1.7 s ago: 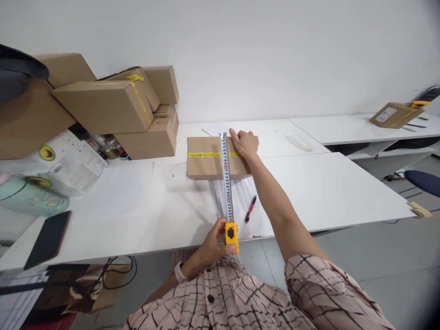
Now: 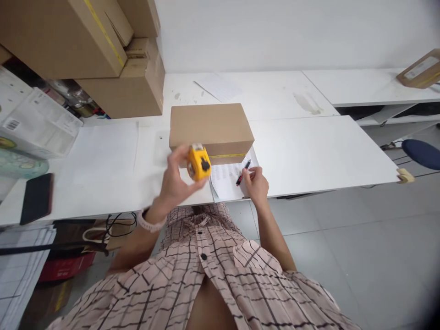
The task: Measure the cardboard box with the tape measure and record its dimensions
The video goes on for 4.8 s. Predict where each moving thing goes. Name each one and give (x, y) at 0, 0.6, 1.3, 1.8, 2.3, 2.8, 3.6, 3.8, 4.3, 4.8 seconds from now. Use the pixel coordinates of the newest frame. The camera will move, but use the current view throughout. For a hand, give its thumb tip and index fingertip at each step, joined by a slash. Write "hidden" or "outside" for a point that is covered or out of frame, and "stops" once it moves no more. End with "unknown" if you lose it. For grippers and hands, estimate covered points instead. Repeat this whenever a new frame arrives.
yellow tape measure: (199, 162) (201, 122) stops
red and black pen: (243, 172) (257, 178) (254, 175) (250, 173) stops
left hand: (208, 177)/(189, 145) (218, 158)/(221, 147) (233, 198)/(237, 187) stops
right hand: (243, 170)/(247, 173) (258, 173)/(254, 167) (233, 170)/(237, 176) (233, 170)/(240, 177) stops

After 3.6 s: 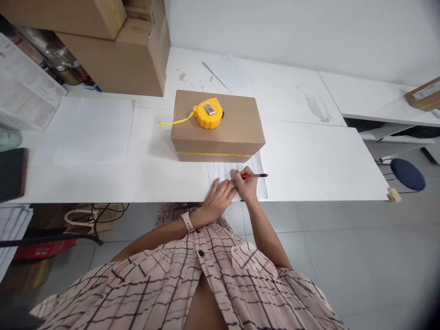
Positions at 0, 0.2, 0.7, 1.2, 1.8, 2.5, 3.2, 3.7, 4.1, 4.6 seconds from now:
yellow tape measure: (209, 113) (209, 113) (209, 113) (209, 113) (209, 113) (209, 111) (203, 122) (150, 104) (156, 105) (157, 115)
red and black pen: (252, 176) (253, 176) (253, 176) (253, 175) (257, 178) (240, 171) stops
left hand: (232, 199)/(236, 188) (232, 199)/(235, 187) (232, 199)/(236, 188) (232, 199)/(236, 188) (232, 199)/(236, 187) (217, 124)/(212, 96) (204, 116)/(203, 101) (148, 90)/(155, 98) (153, 91)/(158, 99) (152, 112)/(159, 102)
right hand: (236, 171)/(242, 179) (237, 172)/(243, 179) (237, 171)/(242, 178) (238, 171)/(243, 178) (241, 169)/(246, 178) (267, 169)/(264, 160) (261, 105)/(254, 126) (259, 109)/(260, 123) (250, 110)/(258, 125) (264, 99)/(264, 116)

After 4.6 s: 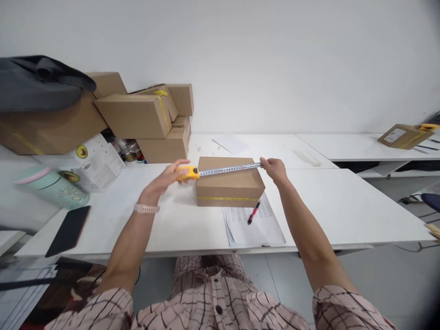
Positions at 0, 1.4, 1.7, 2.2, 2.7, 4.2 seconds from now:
yellow tape measure: (189, 173) (207, 211) (195, 198) (202, 188) (239, 243) (233, 245)
left hand: (193, 171)/(193, 166) (214, 210)/(208, 196) (198, 195)/(193, 187) (214, 188)/(204, 176) (250, 241)/(242, 226) (244, 247)/(233, 223)
right hand: (260, 157)/(263, 167) (259, 138)/(250, 147) (270, 167)/(259, 164) (246, 150)/(245, 159) (243, 144)/(241, 158) (238, 146)/(240, 157)

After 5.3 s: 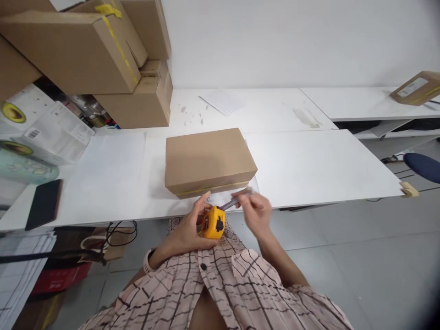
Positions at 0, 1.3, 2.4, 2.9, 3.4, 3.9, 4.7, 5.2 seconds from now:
yellow tape measure: (214, 223) (188, 148) (193, 143) (197, 144) stops
cardboard box with yellow tape stripe: (209, 162) (201, 149) (195, 149) stops
red and black pen: (239, 180) (239, 180) (282, 158) (247, 170) (248, 173) (243, 172) stops
printed paper record sheets: (232, 191) (235, 177) (231, 176) stops
left hand: (216, 243)/(209, 195) (208, 167)/(195, 141) (208, 160)/(199, 134) (225, 187)/(229, 179) (240, 212)/(235, 188) stops
right hand: (249, 186)/(241, 195) (232, 200)/(229, 196) (271, 167)/(273, 168) (238, 172)/(240, 176) stops

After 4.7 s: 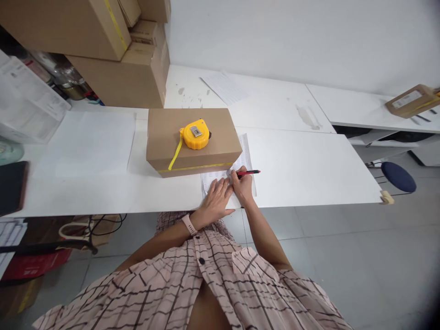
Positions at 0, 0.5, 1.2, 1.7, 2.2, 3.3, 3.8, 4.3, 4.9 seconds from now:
yellow tape measure: (197, 135) (197, 135) (197, 135) (197, 135) (197, 135) (197, 132) (200, 169) (108, 128) (126, 131)
red and black pen: (245, 172) (247, 173) (247, 172) (247, 172) (246, 171) (233, 187) stops
left hand: (235, 209)/(232, 186) (235, 209)/(232, 186) (235, 209)/(232, 186) (235, 209)/(232, 186) (235, 209)/(232, 186) (205, 143)/(193, 117) (202, 169)/(196, 145) (93, 115)/(95, 116) (112, 121)/(115, 121)
right hand: (233, 170)/(237, 177) (234, 171)/(238, 177) (235, 170)/(239, 176) (235, 171)/(239, 176) (235, 171)/(238, 176) (254, 173)/(250, 164) (222, 161)/(216, 170) (238, 110)/(246, 125) (223, 122)/(227, 129)

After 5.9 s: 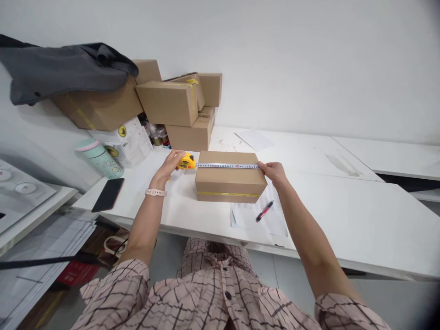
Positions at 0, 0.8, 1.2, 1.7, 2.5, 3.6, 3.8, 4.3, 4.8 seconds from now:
yellow tape measure: (186, 162) (242, 219) (240, 218) (221, 216) (197, 166) (233, 225) (233, 224) (231, 225) (242, 246)
cardboard box with yellow tape stripe: (230, 176) (230, 176) (230, 176) (230, 176) (233, 169) (230, 162) (230, 162) (229, 162) (231, 174)
left hand: (186, 154)/(184, 156) (249, 209)/(249, 205) (248, 209)/(249, 207) (226, 211)/(226, 200) (206, 163)/(202, 160) (243, 226)/(238, 210) (243, 227)/(238, 210) (240, 230)/(235, 211) (246, 263)/(252, 233)
right hand: (256, 161)/(263, 170) (230, 150)/(234, 157) (230, 151)/(234, 158) (249, 137)/(244, 145) (253, 149)/(254, 156) (241, 138)/(247, 149) (241, 138)/(247, 149) (243, 136)/(247, 149) (241, 166)/(248, 158)

